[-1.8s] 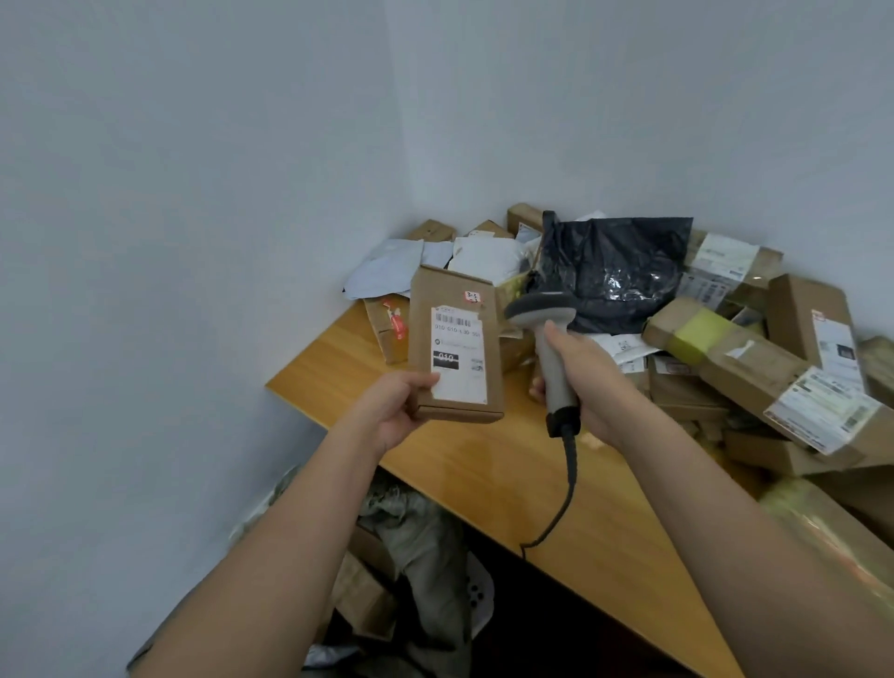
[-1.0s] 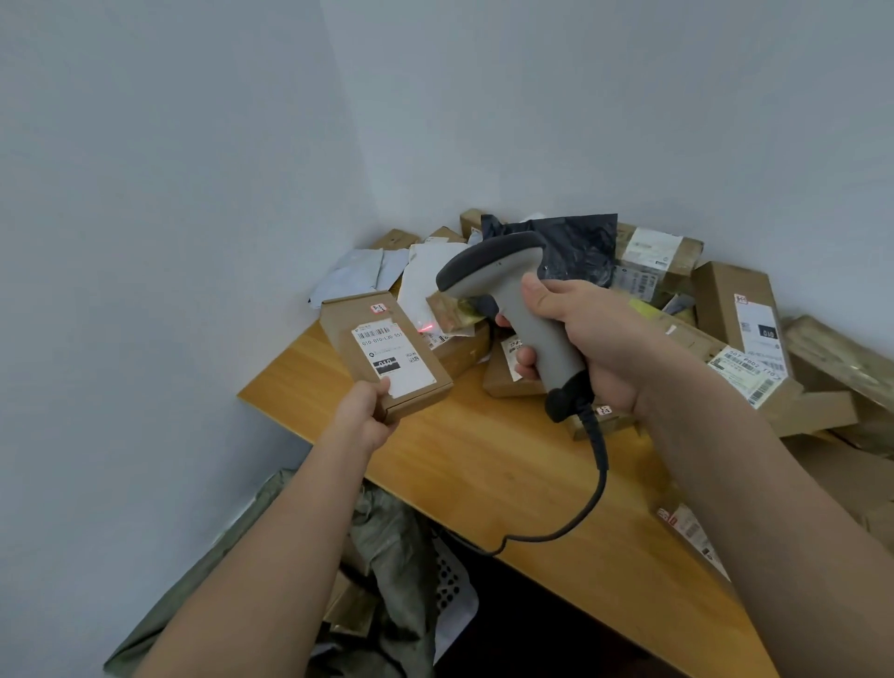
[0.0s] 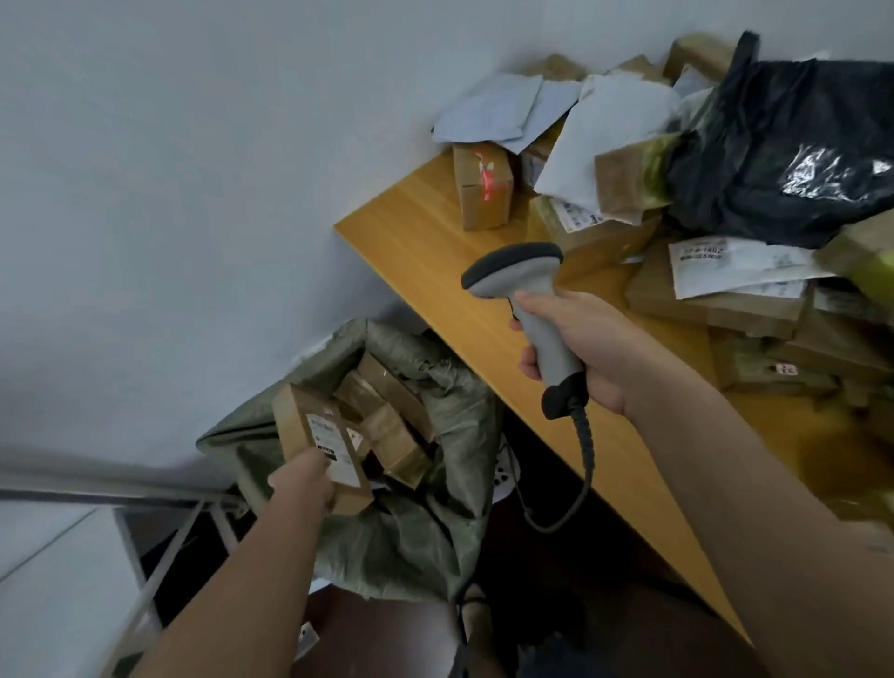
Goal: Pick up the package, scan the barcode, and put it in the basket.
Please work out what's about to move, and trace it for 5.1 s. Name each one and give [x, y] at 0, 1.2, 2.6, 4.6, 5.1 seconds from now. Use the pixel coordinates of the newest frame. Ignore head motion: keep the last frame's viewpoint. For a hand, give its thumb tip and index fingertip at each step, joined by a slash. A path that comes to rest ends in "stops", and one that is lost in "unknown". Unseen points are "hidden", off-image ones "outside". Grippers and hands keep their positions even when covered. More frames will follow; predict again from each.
gray handheld barcode scanner: [536, 316] outside outside [551, 389] [629, 395]
flat brown box with white label and small red sticker: [323, 447] hidden hidden hidden [321, 469]
long narrow box with yellow tape: [866, 254] [866, 254] [621, 197] [352, 446] [357, 448]
left hand: [319, 463]/[305, 468] [757, 303]/[751, 281] [759, 241]/[728, 233] [343, 434]/[321, 452] [396, 433]/[381, 432]
right hand: [511, 294]/[508, 308] outside outside [535, 366]/[529, 378] [615, 369]/[602, 380]

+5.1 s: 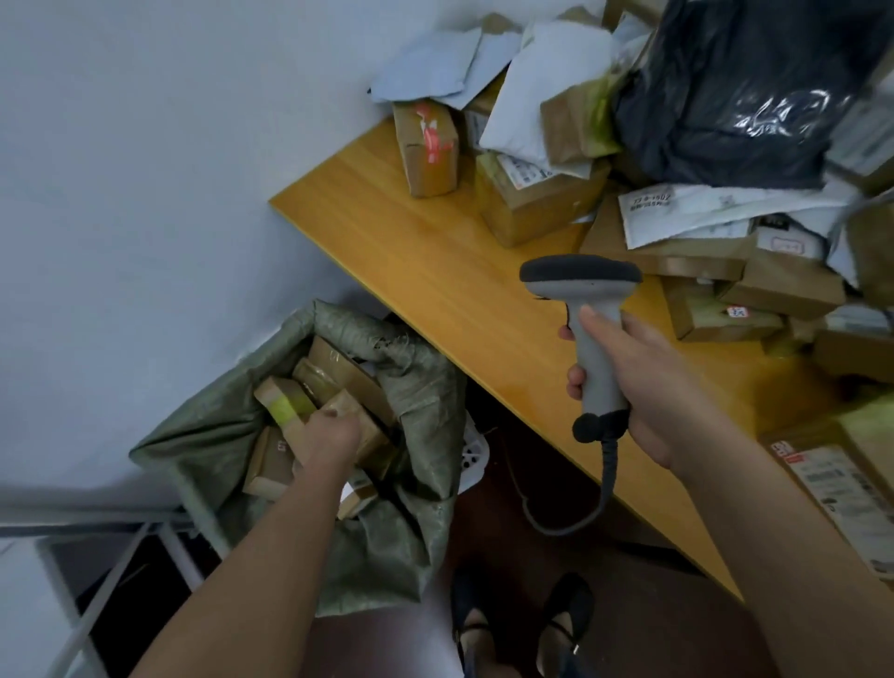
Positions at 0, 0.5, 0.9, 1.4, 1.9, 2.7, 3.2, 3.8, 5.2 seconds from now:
gray handheld barcode scanner: [592, 330] outside outside outside outside outside [810, 395] [806, 372] outside
tape-wrapped brown box with red and white label: [838, 482] [838, 482] [848, 474] [798, 471] [718, 457] [644, 393] [631, 401] [635, 369] [473, 295]
left hand: [350, 412]/[335, 414] [696, 293]/[686, 285] outside/[867, 390] [852, 436]/[792, 404] [758, 497]/[692, 381] [666, 374]/[578, 358] [619, 401]/[588, 401] [682, 423]/[601, 355] [535, 322]/[443, 298]
right hand: [576, 303]/[563, 319] outside outside outside outside [877, 403]/[872, 386] [790, 406]/[780, 368] [790, 355]/[767, 346] outside

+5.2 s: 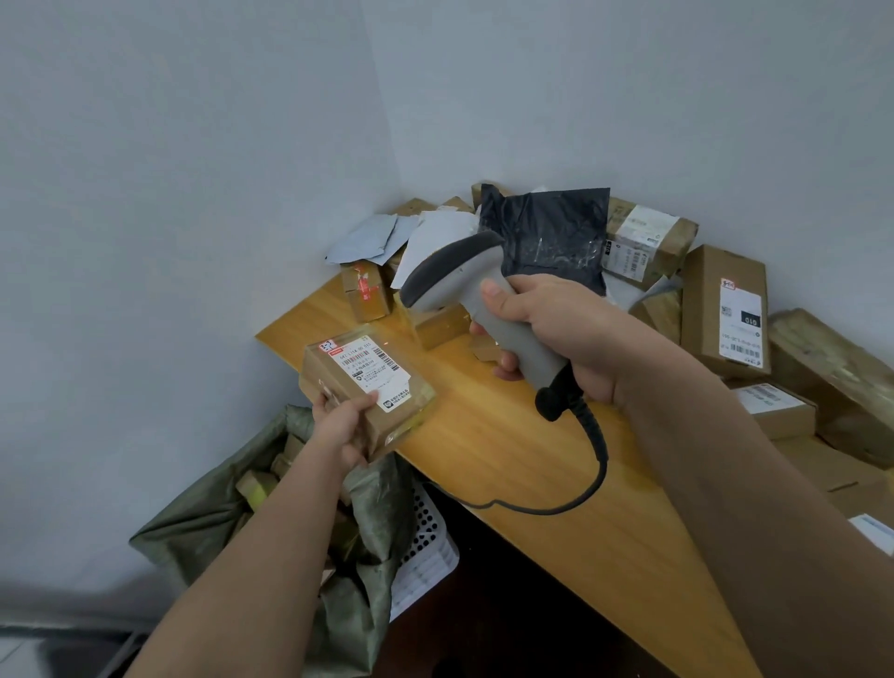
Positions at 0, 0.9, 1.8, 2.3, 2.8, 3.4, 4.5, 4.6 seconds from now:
gray handheld barcode scanner: [492, 308] [304, 401] [366, 400] [523, 372] [817, 443] [824, 429] [565, 324] [560, 323]
tape-wrapped brown box with red and white label: [366, 387] [213, 524] [262, 487] stops
flat brown box with 060 label and large red-outlined sticker: [768, 410] [768, 410] [768, 410] [768, 410] [711, 416] [700, 419] [480, 322] [471, 327]
left hand: [383, 398]/[337, 390] [225, 522]/[191, 530] [267, 504]/[225, 505] [409, 388]/[387, 363] [690, 428]/[662, 399] [681, 428]/[659, 427] [464, 373]/[465, 363] [459, 381]/[455, 367]
right hand: [475, 283]/[468, 302] [277, 386]/[286, 396] [348, 390]/[353, 396] [502, 365]/[506, 361] [783, 424]/[795, 422] [791, 415]/[798, 411] [518, 334]/[550, 318] [525, 321]/[543, 316]

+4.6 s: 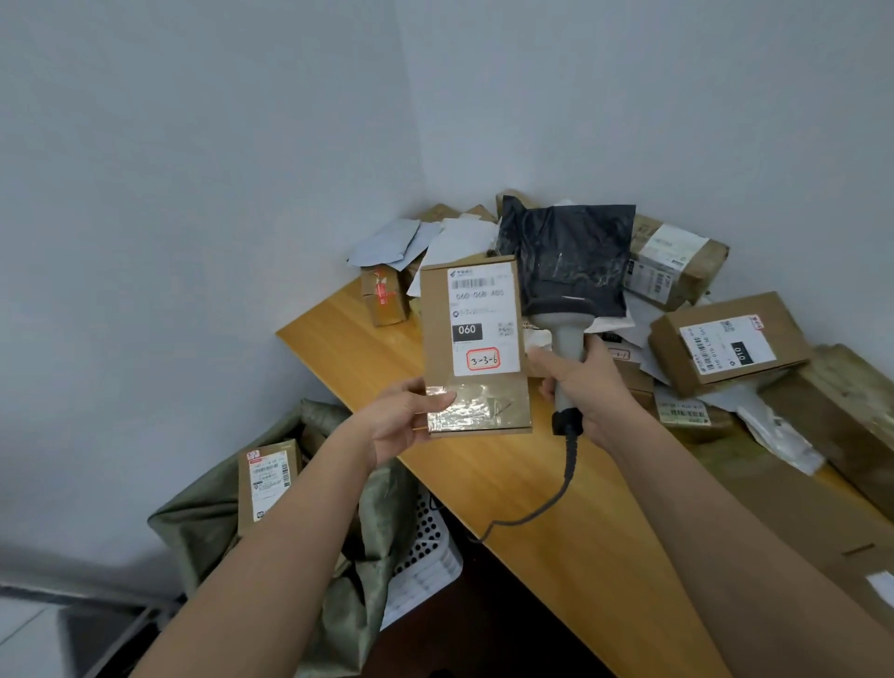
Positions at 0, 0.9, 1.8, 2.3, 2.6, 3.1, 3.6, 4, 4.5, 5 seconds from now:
gray handheld barcode scanner: [566, 350] [502, 317] [386, 404] [406, 429] [414, 417] [570, 397] outside outside outside [700, 424]
flat brown box with 060 label and large red-outlined sticker: [475, 345] [387, 374] [279, 470] [325, 464] [327, 473] stops
flat brown box with 060 label and yellowish taped end: [779, 499] [779, 499] [779, 499] [779, 499] [779, 499] [779, 499] [779, 499] [805, 495] [737, 441] [582, 413]
left hand: [457, 401]/[456, 385] [402, 416]/[395, 408] [271, 477]/[253, 492] [324, 478]/[307, 491] [326, 496]/[312, 504] [444, 399]/[437, 383] [733, 549]/[783, 481] [717, 525]/[776, 473] [697, 450]/[678, 423] [547, 426]/[538, 418]
right hand: [528, 345]/[549, 339] [486, 293]/[471, 311] [365, 391]/[371, 402] [386, 418]/[397, 431] [395, 406]/[402, 414] [559, 383]/[558, 383] [892, 504]/[886, 501] outside outside/[869, 469] [707, 398]/[678, 404]

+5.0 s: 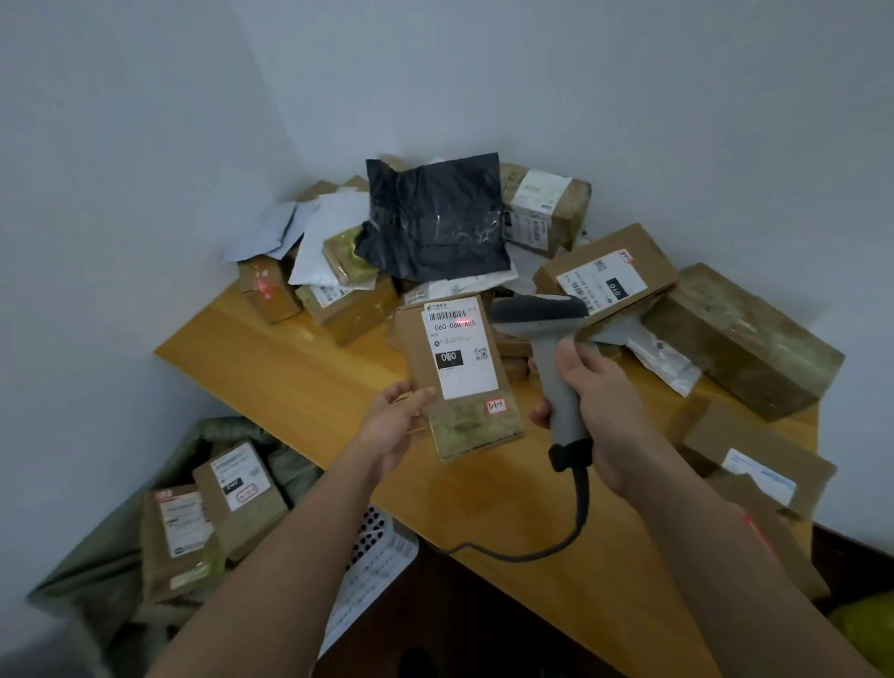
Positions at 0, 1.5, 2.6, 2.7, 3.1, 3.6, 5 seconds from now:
gray handheld barcode scanner: [553, 363] [241, 454] [772, 558] [841, 595] outside [789, 536] [385, 382]
flat brown box with 060 label and yellowish taped end: [460, 375] [169, 524] [174, 533] stops
small brown box with red tape strip: [765, 531] [765, 531] [765, 531] [765, 531] [769, 569] [561, 490] [249, 416]
left hand: [436, 395]/[431, 388] [165, 526]/[140, 525] [634, 517]/[644, 459] [652, 537]/[701, 480] [703, 538]/[808, 533] [570, 499]/[524, 443] [248, 459]/[258, 453]
right hand: [556, 336]/[531, 348] [215, 444]/[224, 450] [724, 531]/[759, 521] [787, 560]/[835, 554] [857, 600]/outside [748, 525]/[776, 510] [364, 354]/[372, 372]

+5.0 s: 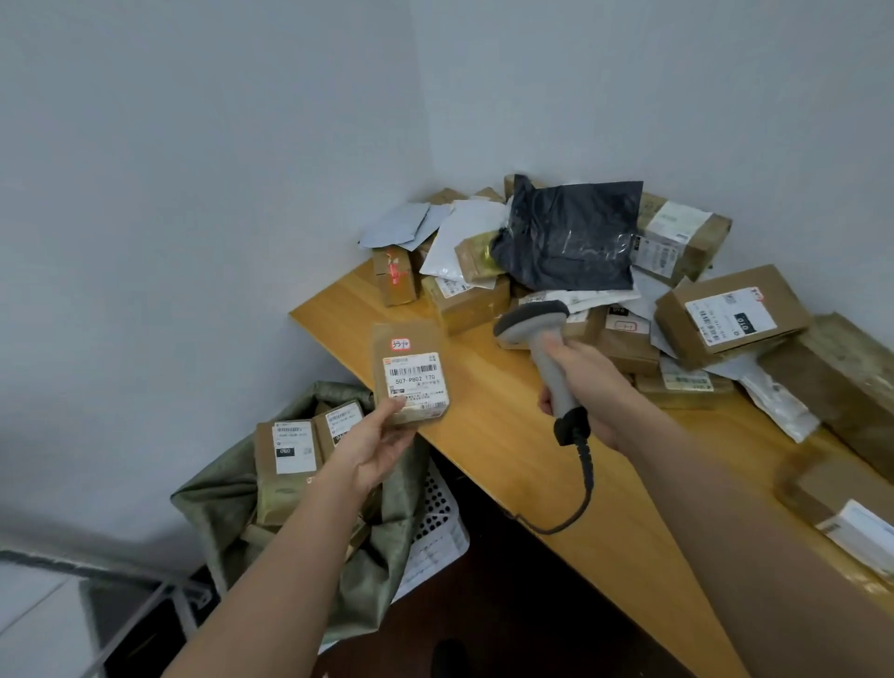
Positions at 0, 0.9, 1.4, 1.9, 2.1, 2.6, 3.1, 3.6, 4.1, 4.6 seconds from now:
gray handheld barcode scanner: [548, 358] [368, 317] [350, 311] [340, 368] [370, 381] [452, 397] [574, 385] outside outside outside
small brown box with red tape strip: [409, 370] [303, 376] [292, 390] [338, 503] [332, 550] [365, 535] [370, 530] stops
small taped box with wraparound white label: [842, 510] [842, 510] [842, 510] [842, 510] [842, 510] [842, 510] [842, 510] [842, 510] [847, 519] [685, 448]
left hand: [407, 404]/[412, 402] [318, 395]/[318, 400] [308, 404]/[310, 413] [320, 502]/[321, 511] [323, 535]/[325, 555] [356, 522]/[365, 544] [395, 458]/[395, 457] [744, 454]/[752, 427] [811, 514]/[854, 462] [704, 454]/[667, 458]
right hand: [540, 330]/[532, 349] [351, 291]/[353, 316] [332, 284]/[334, 310] [317, 357]/[325, 368] [349, 378]/[356, 383] [436, 392]/[438, 387] [553, 376]/[561, 368] outside outside [861, 471]/[889, 468]

